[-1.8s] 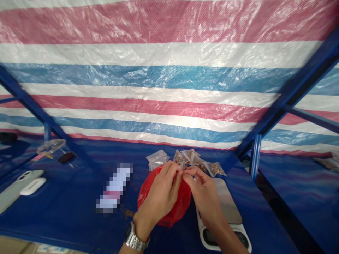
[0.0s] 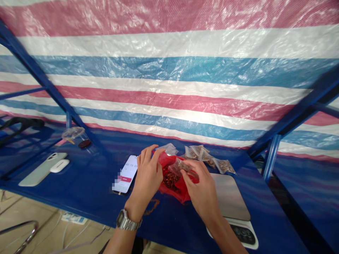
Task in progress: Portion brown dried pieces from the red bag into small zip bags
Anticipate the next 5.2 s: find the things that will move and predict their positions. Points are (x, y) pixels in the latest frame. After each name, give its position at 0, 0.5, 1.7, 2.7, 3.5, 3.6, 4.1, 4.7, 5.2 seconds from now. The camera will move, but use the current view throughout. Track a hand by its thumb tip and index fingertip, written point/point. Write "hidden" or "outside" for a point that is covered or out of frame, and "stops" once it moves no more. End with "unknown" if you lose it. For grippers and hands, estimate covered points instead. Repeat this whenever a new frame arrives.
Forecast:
red plastic bag of dried pieces: (174, 181) (176, 184) (178, 188) (172, 184) (172, 184) (172, 184) (172, 184) (172, 184) (176, 190)
small clear zip bag: (181, 167) (176, 169) (178, 167) (174, 147) hidden hidden hidden hidden hidden
small clear zip bag: (224, 167) (224, 167) (224, 167) (219, 162) (216, 156) (212, 155) (204, 158) (183, 164) (184, 168)
left hand: (155, 162)/(165, 150) (170, 175)/(176, 158) (176, 173)/(179, 162) (172, 148)/(172, 139) (216, 160)/(212, 169) (215, 160)/(212, 170) (197, 164)/(196, 170) (168, 160)/(171, 156) (178, 177)/(183, 162)
right hand: (184, 170)/(181, 163) (183, 169)/(181, 169) (188, 169)/(184, 168) (220, 165)/(215, 161) (217, 163)/(216, 157) (212, 164)/(211, 158) (207, 161)/(210, 162) (192, 163)/(195, 156) (185, 171)/(183, 159)

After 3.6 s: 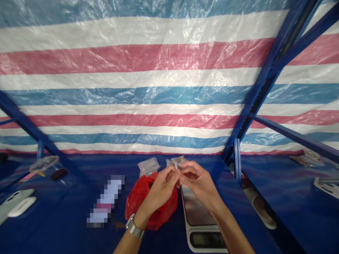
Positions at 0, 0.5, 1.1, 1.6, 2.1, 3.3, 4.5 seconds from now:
red plastic bag of dried pieces: (148, 201) (148, 201) (148, 201) (156, 208) (155, 206) (153, 204) (153, 204)
small clear zip bag: (177, 167) (173, 170) (158, 179) (161, 183) (158, 186) (155, 185) (153, 165)
left hand: (182, 171)/(182, 181) (171, 176)/(170, 183) (145, 177)/(149, 172) (158, 193)/(162, 177) (157, 198)/(162, 181) (158, 195)/(156, 169) (147, 164)/(152, 163)
right hand: (178, 175)/(181, 169) (176, 172)/(180, 173) (167, 177)/(171, 169) (162, 186)/(161, 174) (160, 187)/(157, 177) (165, 181)/(163, 174) (192, 162)/(188, 159)

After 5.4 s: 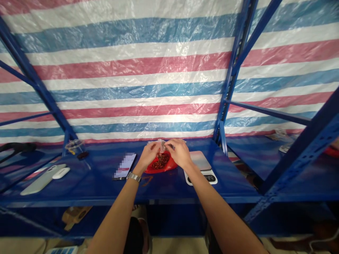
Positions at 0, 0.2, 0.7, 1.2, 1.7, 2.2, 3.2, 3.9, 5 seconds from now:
left hand: (162, 144)/(163, 149) (162, 145)/(160, 150) (164, 146)/(160, 151) (168, 144)/(165, 149) (157, 144)/(159, 147) (152, 162)/(154, 153) (163, 156)/(158, 145) (162, 147)/(158, 140) (158, 140)/(160, 141)
right hand: (168, 146)/(164, 146) (166, 146)/(161, 146) (162, 148)/(162, 153) (165, 147)/(166, 150) (166, 140)/(166, 144) (166, 149)/(165, 143) (161, 149)/(158, 142) (172, 139)/(172, 137) (180, 139)/(182, 143)

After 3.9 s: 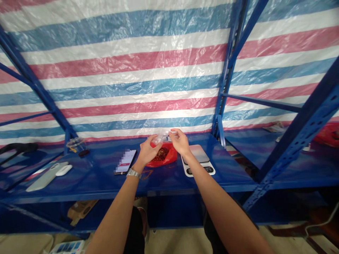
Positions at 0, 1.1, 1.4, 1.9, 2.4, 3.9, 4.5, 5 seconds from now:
small clear zip bag: hidden (178, 138) (185, 136) (166, 133) (163, 139) (159, 140) (159, 143) (189, 133)
left hand: (160, 142)/(157, 135) (157, 135)/(159, 137) (163, 136)/(167, 138) (169, 133)/(170, 137) (164, 138)/(164, 143) (164, 150)/(159, 136) (163, 148)/(162, 140) (160, 145)/(159, 136)
right hand: (171, 133)/(171, 131) (179, 134)/(181, 138) (181, 131)/(183, 135) (168, 136)/(168, 138) (165, 141)/(165, 145) (158, 143)/(159, 137) (163, 139)/(163, 138) (197, 133)/(198, 132)

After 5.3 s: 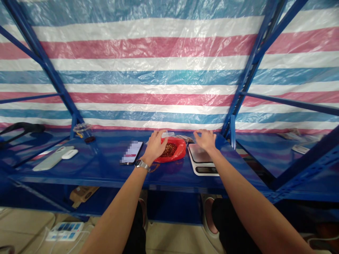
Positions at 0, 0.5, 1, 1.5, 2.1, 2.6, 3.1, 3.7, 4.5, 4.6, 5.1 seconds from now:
small clear zip bag: (201, 134) (204, 141) stops
small clear zip bag: (188, 139) (186, 136) (178, 131) (177, 135) (163, 136) (163, 133) (173, 134) (169, 134) (170, 134) (170, 136) (172, 136)
left hand: (166, 138)/(167, 131) (165, 136)/(168, 132) (176, 128)/(177, 131) (177, 134)/(174, 139) (159, 141)/(158, 144) (159, 132)/(160, 136) (160, 148)/(162, 142) (158, 138)/(161, 134) (152, 137)/(153, 133) (150, 137)/(151, 133) (170, 145)/(170, 139)
right hand: (195, 133)/(195, 133) (187, 134)/(187, 137) (178, 130)/(177, 133) (177, 137)/(176, 140) (168, 139)/(170, 140) (170, 129)/(171, 132) (174, 134)/(175, 128) (170, 136)/(167, 128) (176, 135)/(171, 128) (176, 136)/(171, 129) (175, 136)/(169, 131)

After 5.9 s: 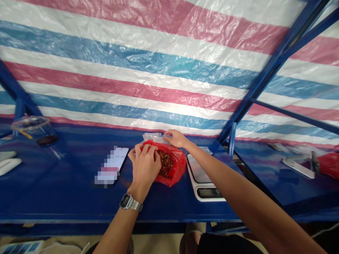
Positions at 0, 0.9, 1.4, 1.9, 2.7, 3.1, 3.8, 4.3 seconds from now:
small clear zip bag: hidden (188, 144) (173, 149) (169, 147) (181, 151) (170, 147) (171, 150) (170, 150)
left hand: (156, 153)/(160, 151) (183, 157)/(183, 159) (174, 152)/(175, 159) (176, 156)/(176, 161) (180, 155)/(178, 164) (166, 145)/(164, 151) (157, 166)/(165, 148) (164, 159)/(163, 146)
right hand: (166, 136)/(166, 133) (192, 140)/(192, 135) (184, 157)/(181, 153) (177, 153)/(175, 153) (182, 154)/(178, 158) (182, 150)/(180, 149) (174, 153)/(174, 142) (171, 151)/(170, 142)

